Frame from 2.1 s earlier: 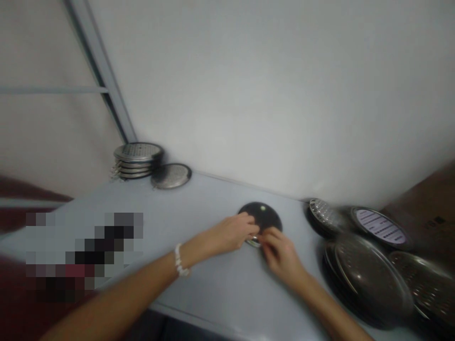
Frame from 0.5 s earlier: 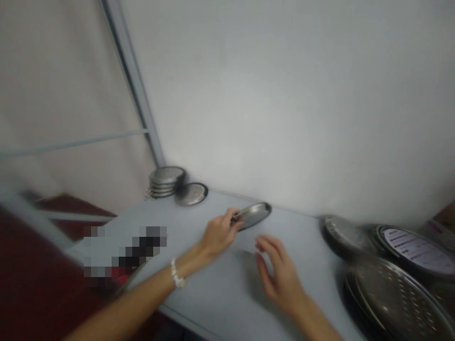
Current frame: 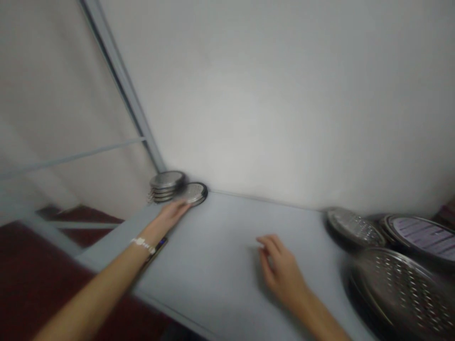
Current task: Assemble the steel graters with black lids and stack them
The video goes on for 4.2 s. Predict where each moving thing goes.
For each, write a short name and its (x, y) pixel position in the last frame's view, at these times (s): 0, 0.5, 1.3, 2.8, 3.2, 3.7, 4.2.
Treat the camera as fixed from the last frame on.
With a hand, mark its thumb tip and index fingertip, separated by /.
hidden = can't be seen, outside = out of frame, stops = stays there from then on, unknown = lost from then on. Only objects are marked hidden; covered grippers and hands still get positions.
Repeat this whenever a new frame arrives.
perforated steel grater disc: (407, 291) (407, 291) (419, 291) (298, 206) (258, 212) (251, 216) (246, 241)
rimmed perforated steel cover: hidden (410, 301) (412, 294) (294, 209) (255, 216) (249, 219) (243, 245)
round gold metal tray: hidden hidden hidden (289, 223) (254, 228) (253, 235) (278, 223)
round black lid: hidden hidden (424, 326) (294, 226) (261, 228) (260, 233) (281, 225)
left hand: (189, 196)/(186, 196) (216, 198)/(210, 191) (385, 274)/(371, 262) (282, 204)/(280, 201) (248, 215)/(246, 211) (234, 214)/(237, 213) (238, 222)/(243, 228)
right hand: (263, 251)/(254, 242) (257, 254)/(251, 252) (247, 273)/(239, 261) (253, 264)/(252, 265) (262, 246)/(255, 243) (261, 247)/(264, 235) (288, 232)/(295, 229)

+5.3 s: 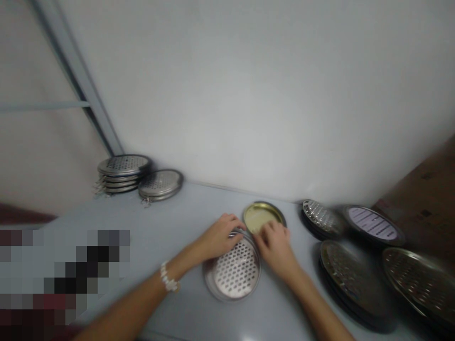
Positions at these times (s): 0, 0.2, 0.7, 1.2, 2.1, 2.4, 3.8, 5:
perforated steel grater disc: (236, 268) (235, 268) (236, 269) (235, 268) (235, 270) (235, 271) (230, 284) (236, 255)
rimmed perforated steel cover: (232, 267) (226, 285) stops
round gold metal tray: (263, 221) (263, 221) (266, 222) (266, 222) (266, 222) (260, 223) (262, 240) (262, 228)
round black lid: (267, 222) (267, 222) (270, 223) (268, 223) (269, 223) (278, 218) stops
left hand: (242, 236)/(247, 233) (241, 233)/(244, 234) (239, 231)/(242, 234) (242, 226)/(242, 227) (243, 252)/(235, 242) (244, 238)/(240, 232) (231, 265)/(229, 252) (236, 226)/(237, 228)
right hand: (256, 233)/(260, 237) (255, 233)/(259, 235) (257, 231)/(260, 239) (249, 235)/(248, 241) (272, 228)/(268, 229) (274, 229)/(270, 222) (280, 225)/(275, 222) (282, 217)/(278, 214)

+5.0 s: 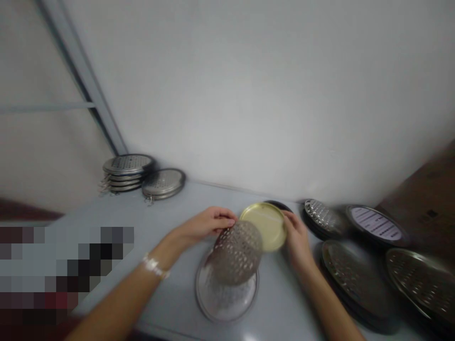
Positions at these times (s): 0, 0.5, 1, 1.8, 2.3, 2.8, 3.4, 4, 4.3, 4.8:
perforated steel grater disc: (237, 253) (247, 235) (248, 238) (251, 232) (254, 232) (256, 231) (256, 234) stops
round gold metal tray: (263, 226) (248, 242) (248, 243) (253, 238) (255, 237) (256, 234) (256, 236) stops
left hand: (237, 225)/(238, 226) (236, 217)/(237, 213) (238, 219)/(236, 215) (237, 223)/(243, 214) (239, 224)/(245, 215) (241, 224)/(242, 223) (242, 231)/(243, 225) (241, 235)/(246, 223) stops
right hand: (283, 216)/(279, 213) (270, 219)/(264, 216) (269, 220)/(263, 218) (271, 218)/(269, 215) (274, 218)/(268, 213) (276, 217)/(272, 212) (275, 216)/(270, 213) (274, 217)/(269, 215) stops

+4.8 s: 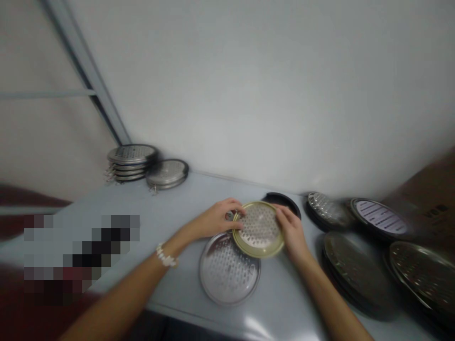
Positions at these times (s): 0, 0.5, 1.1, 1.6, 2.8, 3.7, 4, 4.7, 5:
left hand: (244, 225)/(248, 216) (242, 232)/(245, 220) (246, 235)/(247, 223) (247, 236)/(247, 224) (245, 226)/(245, 226) (244, 219)/(243, 222) stops

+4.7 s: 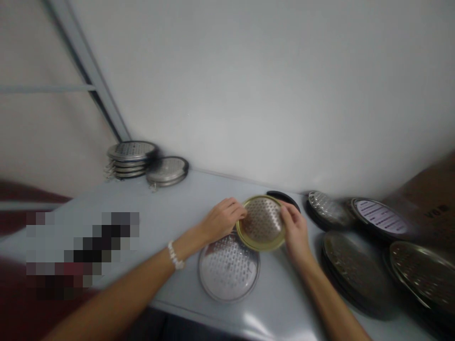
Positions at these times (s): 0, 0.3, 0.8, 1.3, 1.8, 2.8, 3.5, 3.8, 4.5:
perforated steel grater disc: (262, 221) (262, 220) (263, 220) (265, 220) (275, 210) (274, 212) stops
rimmed perforated steel cover: (229, 265) (229, 265) (229, 265) (229, 265) (229, 263) (228, 237) (227, 245) (228, 248) (230, 250)
round gold metal tray: (262, 224) (262, 223) (263, 222) (265, 221) (275, 210) (274, 212) stops
left hand: (243, 217)/(244, 218) (243, 216)/(244, 218) (244, 220)/(245, 220) (248, 221)/(249, 222) (238, 232)/(239, 229) (249, 239)/(252, 239) (246, 235)/(249, 237) (247, 234)/(249, 237) (244, 239)/(245, 229)
right hand: (281, 207)/(275, 203) (281, 206)/(276, 203) (282, 206)/(277, 202) (283, 205)/(278, 201) (296, 207)/(294, 203) stops

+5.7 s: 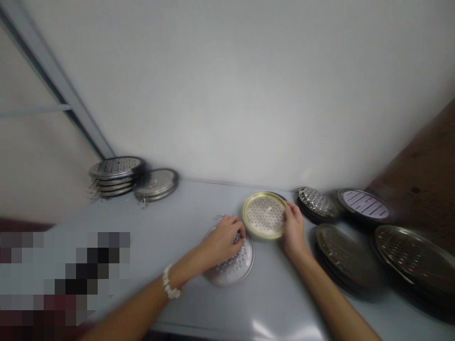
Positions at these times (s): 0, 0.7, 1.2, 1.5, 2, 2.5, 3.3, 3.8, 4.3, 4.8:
perforated steel grater disc: (265, 215) (266, 215) (267, 216) (268, 215) (268, 215) (282, 205) (267, 210) (260, 210) hidden hidden
rimmed perforated steel cover: (228, 254) (226, 249) (224, 249) (226, 250) (226, 250) (225, 251) (235, 251) (230, 184) (249, 205) (250, 210)
round gold metal tray: (265, 215) (266, 215) (267, 216) (268, 215) (268, 216) (282, 205) (267, 211) (260, 209) (253, 219) (251, 222)
left hand: (240, 240)/(244, 239) (239, 241)/(246, 235) (236, 240)/(245, 239) (238, 239)/(244, 245) (243, 229)/(242, 232) (221, 215)/(218, 217) (227, 220)/(229, 224) (216, 195)/(217, 188) (231, 207)/(229, 196) (238, 209)/(235, 195)
right hand: (286, 206)/(283, 204) (287, 206)/(284, 204) (287, 206)/(284, 204) (287, 206)/(285, 203) (288, 206)/(286, 203) (303, 205)/(302, 201) (288, 205)/(287, 201) (278, 205)/(279, 201) (273, 206)/(269, 200) (271, 205)/(265, 198)

